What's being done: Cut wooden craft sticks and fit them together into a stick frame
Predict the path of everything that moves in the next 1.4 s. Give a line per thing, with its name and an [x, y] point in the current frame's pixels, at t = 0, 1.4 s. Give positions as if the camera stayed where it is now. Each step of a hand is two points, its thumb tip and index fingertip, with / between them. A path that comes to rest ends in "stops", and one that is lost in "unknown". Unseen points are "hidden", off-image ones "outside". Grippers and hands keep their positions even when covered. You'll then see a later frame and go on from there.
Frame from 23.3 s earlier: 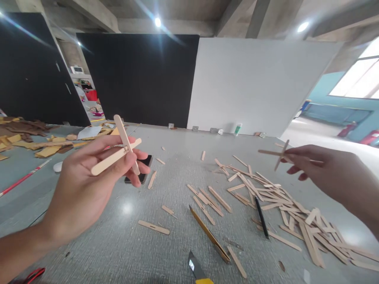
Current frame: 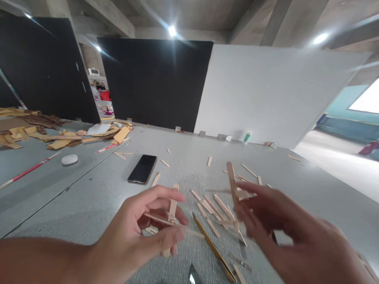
small craft stick cross: [233, 190] [233, 203]
left hand: [187, 232]/[184, 204] [188, 223]/[178, 180]
right hand: [240, 198]/[236, 186] [222, 236]/[213, 237]

